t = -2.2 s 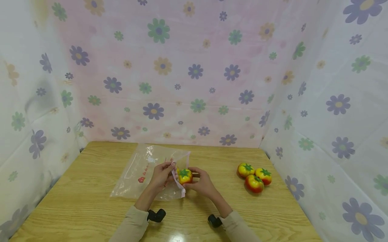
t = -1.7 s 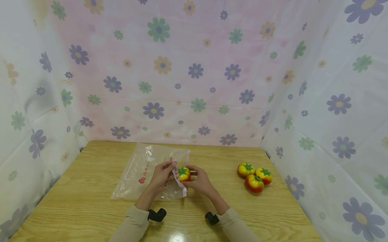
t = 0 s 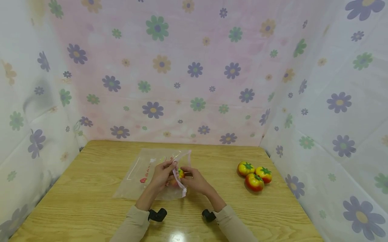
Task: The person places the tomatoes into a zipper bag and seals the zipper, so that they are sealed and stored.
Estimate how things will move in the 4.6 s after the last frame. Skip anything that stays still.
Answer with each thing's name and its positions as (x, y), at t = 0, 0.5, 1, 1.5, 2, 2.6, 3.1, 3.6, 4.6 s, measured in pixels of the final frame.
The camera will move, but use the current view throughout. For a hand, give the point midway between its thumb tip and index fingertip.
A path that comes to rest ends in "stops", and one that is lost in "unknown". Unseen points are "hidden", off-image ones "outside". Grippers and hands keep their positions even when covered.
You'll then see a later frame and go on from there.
right hand: (183, 174) (182, 174) (181, 173) (187, 170) (199, 165) (215, 164) (231, 162) (246, 165) (261, 182)

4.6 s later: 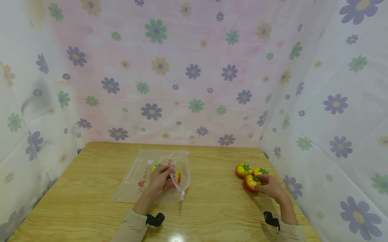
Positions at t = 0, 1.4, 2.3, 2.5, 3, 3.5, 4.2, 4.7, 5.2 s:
yellow-red tomato: (252, 184) (249, 184) (243, 173) (237, 173) (222, 178) (210, 181) (196, 182) (190, 180) (187, 180)
right hand: (259, 183) (256, 184) (248, 174) (242, 173) (228, 178) (216, 181) (201, 182) (196, 181) (193, 181)

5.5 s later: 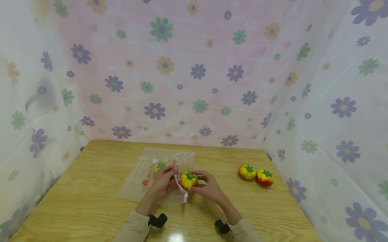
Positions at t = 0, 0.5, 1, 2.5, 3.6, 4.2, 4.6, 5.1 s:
yellow-red tomato: (160, 168) (157, 166) (157, 165) (156, 162) stops
yellow-red tomato: (174, 181) (171, 182) hidden hidden (161, 173) stops
yellow-red tomato: (189, 180) (185, 179) (184, 179) (180, 179) stops
right hand: (193, 181) (189, 180) (189, 179) (186, 177) (185, 176) (195, 174) (201, 174) (207, 174)

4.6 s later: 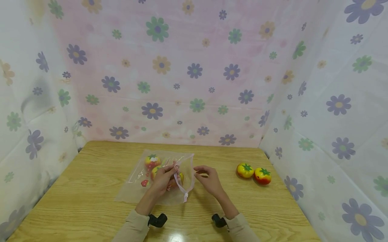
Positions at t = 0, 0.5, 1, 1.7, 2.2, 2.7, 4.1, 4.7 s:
right hand: (198, 173) (204, 173) (210, 173) (218, 173) (227, 171) (241, 169) (272, 173) (271, 175)

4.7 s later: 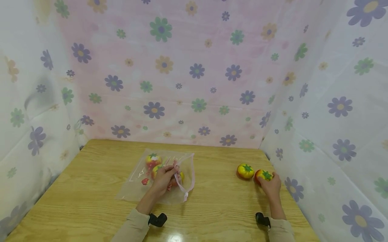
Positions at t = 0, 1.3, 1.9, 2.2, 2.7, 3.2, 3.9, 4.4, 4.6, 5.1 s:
yellow-red tomato: (264, 177) (265, 176) (265, 174) (265, 173) (262, 171) (259, 171) (253, 172) (247, 172) (244, 171) (237, 172)
right hand: (272, 176) (271, 175) (271, 173) (270, 172) (267, 170) (264, 169) (257, 170) (251, 171) (249, 171) (243, 172)

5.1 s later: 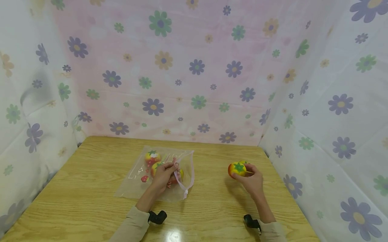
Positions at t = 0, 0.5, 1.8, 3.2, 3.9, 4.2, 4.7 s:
yellow-red tomato: (237, 170) (230, 172) (211, 174) (194, 178) (191, 179) stops
right hand: (242, 170) (235, 171) (216, 174) (197, 178) (194, 179) stops

